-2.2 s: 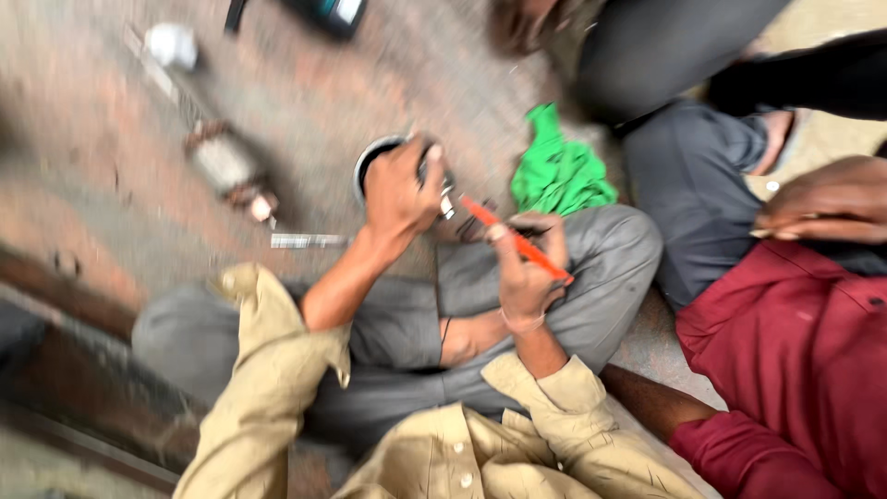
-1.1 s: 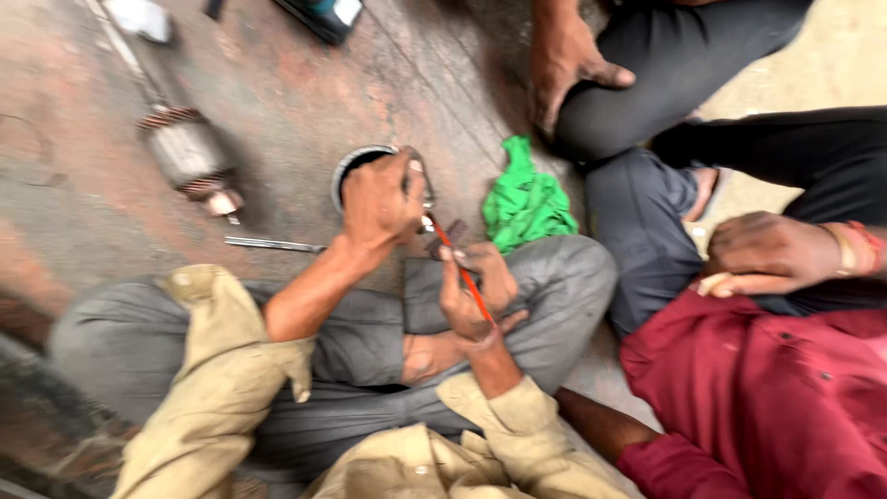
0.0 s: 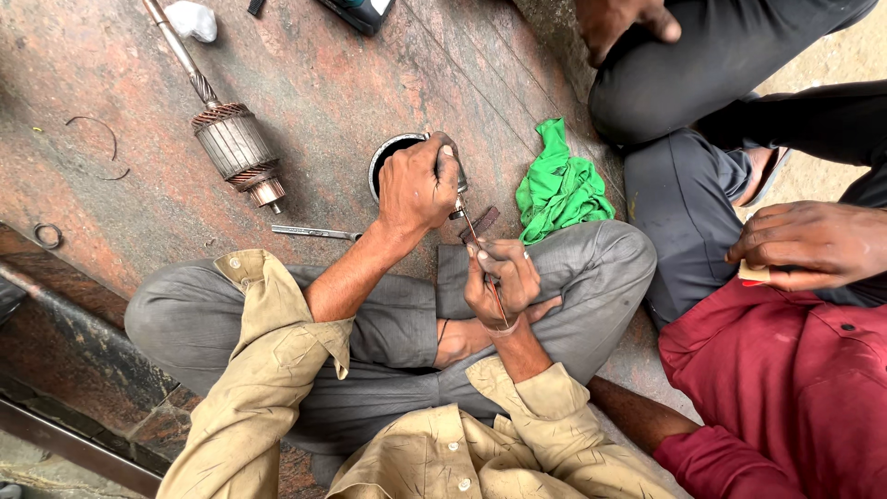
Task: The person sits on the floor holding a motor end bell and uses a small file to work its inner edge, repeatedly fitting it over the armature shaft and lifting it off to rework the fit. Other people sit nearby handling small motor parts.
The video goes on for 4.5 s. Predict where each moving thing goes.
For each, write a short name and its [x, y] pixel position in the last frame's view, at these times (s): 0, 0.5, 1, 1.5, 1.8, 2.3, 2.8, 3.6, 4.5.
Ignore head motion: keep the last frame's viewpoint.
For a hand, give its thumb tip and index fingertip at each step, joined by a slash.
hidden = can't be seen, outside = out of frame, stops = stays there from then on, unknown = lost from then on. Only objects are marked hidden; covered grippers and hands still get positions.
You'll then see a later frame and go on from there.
orange hacksaw blade: [484, 266] [482, 259] [486, 256] [504, 251] [500, 249] [500, 251] [486, 267] [490, 257] [490, 257]
right hand: [472, 242]/[483, 258] [471, 240]/[482, 254] [478, 238]/[489, 251] [487, 238]/[504, 245] [482, 236]/[499, 243] [482, 236]/[499, 244] [473, 240]/[486, 257] [480, 237]/[491, 248] [479, 239]/[494, 248]

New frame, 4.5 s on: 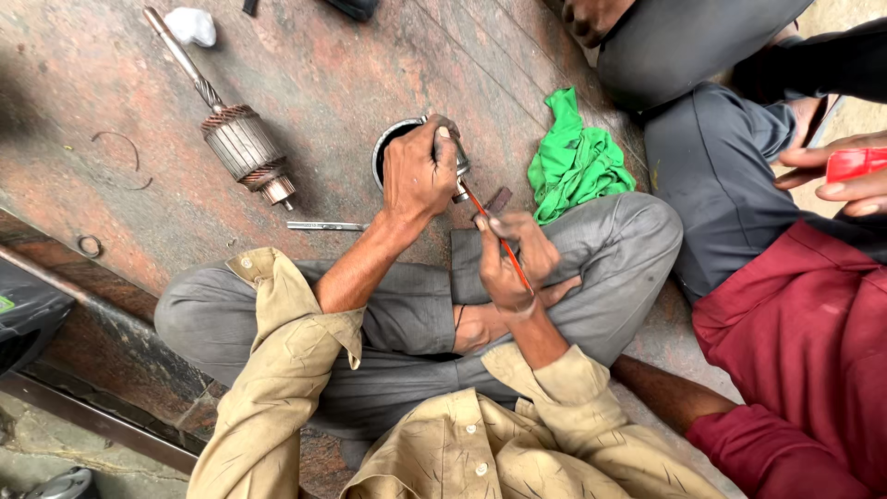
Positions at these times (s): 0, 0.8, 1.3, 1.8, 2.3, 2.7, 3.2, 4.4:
left hand: [448, 129]/[442, 118] [446, 132]/[443, 136] stops

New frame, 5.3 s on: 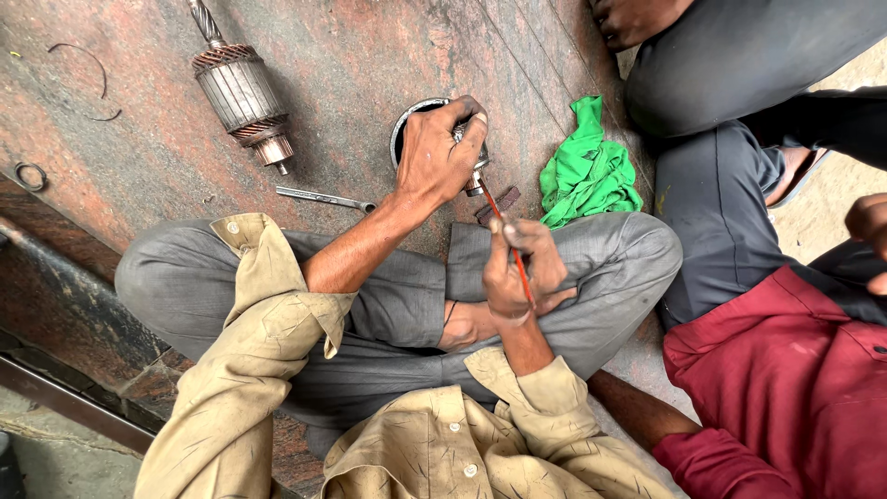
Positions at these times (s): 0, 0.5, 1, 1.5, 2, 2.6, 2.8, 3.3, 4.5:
orange hacksaw blade: [510, 244] [508, 242] [506, 241] [508, 237] [555, 227] [492, 195] [497, 200] [390, 230] [483, 213]
small motor armature: [470, 152] [469, 152] [470, 152] [470, 151] [433, 138] [381, 173] [390, 167] [378, 133] [456, 177]
dark cylindrical motor housing: [427, 137] [427, 137] [427, 137] [427, 137] [427, 137] [437, 154] [444, 154] [435, 118] [408, 117]
left hand: [481, 119]/[477, 125] [480, 117]/[477, 127] [480, 119]/[475, 124] [480, 119]/[476, 122] [443, 102]/[448, 90] [402, 130]/[402, 123] [401, 100]/[406, 120] [381, 51]/[376, 80] [409, 121]/[364, 52]
right hand: [497, 218]/[510, 232] [495, 220]/[507, 232] [493, 218]/[505, 232] [493, 215]/[509, 229] [548, 206]/[557, 210] [507, 140]/[476, 119] [506, 156]/[492, 120] [375, 180]/[404, 114] [426, 180]/[461, 170]

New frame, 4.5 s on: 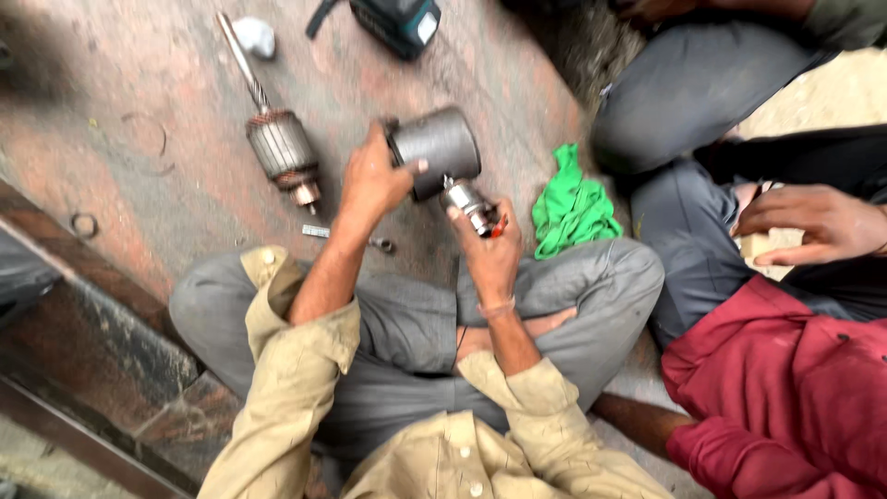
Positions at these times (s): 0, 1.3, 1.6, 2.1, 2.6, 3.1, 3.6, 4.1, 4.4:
orange hacksaw blade: [496, 229] [471, 248] [465, 231] [487, 200] [497, 198] [547, 221] [523, 239] stops
small motor armature: [470, 204] [443, 225] [437, 211] [457, 182] stops
dark cylindrical motor housing: [435, 151] [436, 161] [437, 149] [445, 114] [446, 112] [445, 113] [443, 115] [444, 119] [444, 122]
left hand: [434, 156]/[398, 106] [444, 136]/[389, 95] [451, 98]/[404, 66] [467, 89]/[403, 34] [465, 85]/[411, 39] [460, 93]/[411, 52] [455, 93]/[410, 60] [451, 99]/[405, 65] [451, 101]/[407, 69]
right hand: [449, 202]/[476, 195] [444, 211]/[449, 208] [434, 198]/[441, 192] [448, 168]/[461, 153] [483, 164]/[464, 161] [558, 209]/[539, 208] [496, 226]/[513, 222] stops

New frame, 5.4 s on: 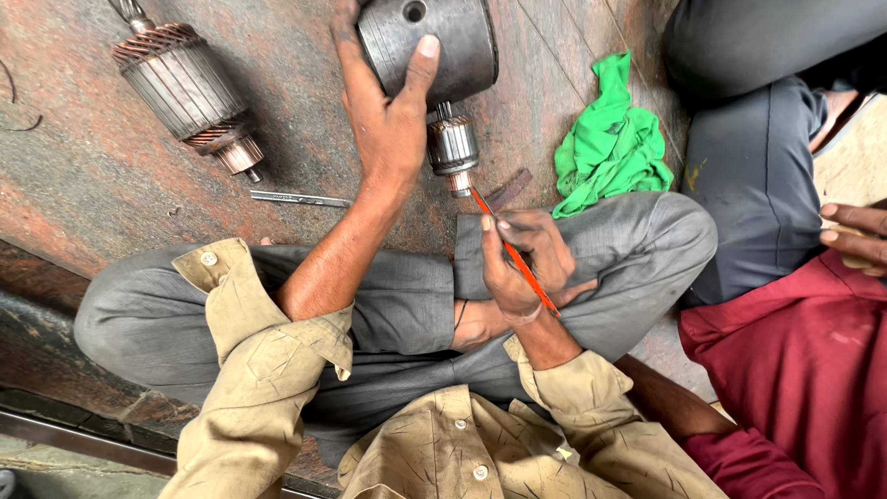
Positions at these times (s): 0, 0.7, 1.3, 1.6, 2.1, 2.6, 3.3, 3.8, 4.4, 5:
orange hacksaw blade: [513, 249] [520, 198] [515, 193] [541, 228] [543, 225] [527, 237] [511, 228] [518, 230] [599, 209] [684, 271]
small motor armature: [452, 146] [467, 145] [465, 150] [463, 142] [460, 146] [462, 149] [459, 145] [459, 142] [476, 159] [451, 143]
dark cylindrical motor housing: [430, 44] [424, 20] stops
left hand: [438, 27]/outside [440, 88]/outside [466, 144]/[469, 124] [471, 141]/[467, 122] [474, 145]/[467, 128] [468, 151]/[468, 131] [444, 156]/[475, 126] [441, 159]/[485, 122] [451, 173]/[496, 124] unknown
right hand: [489, 219]/[507, 231] [462, 180]/[505, 153] [458, 185]/[502, 149] [524, 203]/[532, 177] [513, 201]/[520, 195] [503, 201]/[516, 201] [496, 200]/[506, 200] [497, 200]/[510, 205] [576, 181]/[591, 180] [773, 122]/[713, 95]

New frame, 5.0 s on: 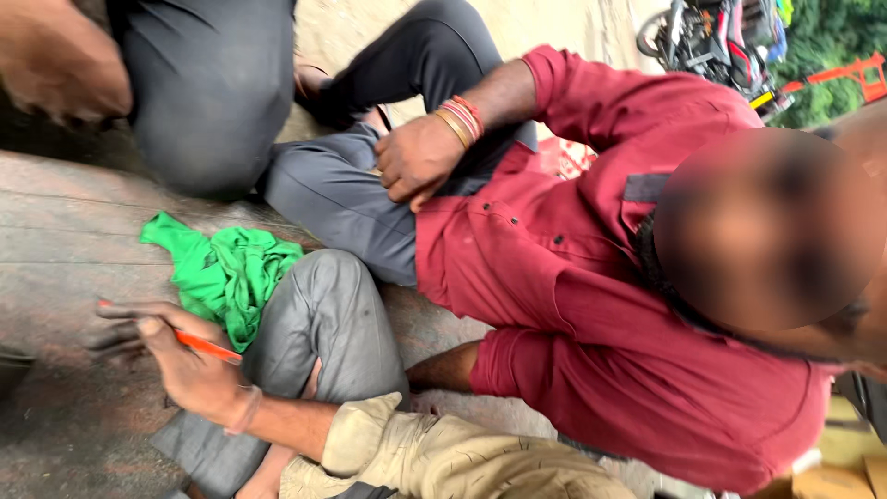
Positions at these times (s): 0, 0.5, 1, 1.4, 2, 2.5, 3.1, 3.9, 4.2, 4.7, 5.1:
orange hacksaw blade: [177, 334] [117, 352] [133, 397] [120, 417] [240, 309] [224, 337] [216, 327] [191, 358] stops
small motor armature: [5, 398] outside outside outside [89, 353] [71, 355] [68, 353] [71, 352] [76, 350] stops
dark cylindrical motor housing: [11, 377] outside [33, 357] [34, 382] [29, 358] [25, 344] stops
right hand: [52, 248]/[28, 254] outside outside outside [180, 309]/[185, 295] [183, 329]/[167, 324] [177, 336]/[177, 324] [152, 350]/[159, 345] [165, 351]/[171, 345] [165, 353]/[174, 349] [159, 355]/[169, 348]

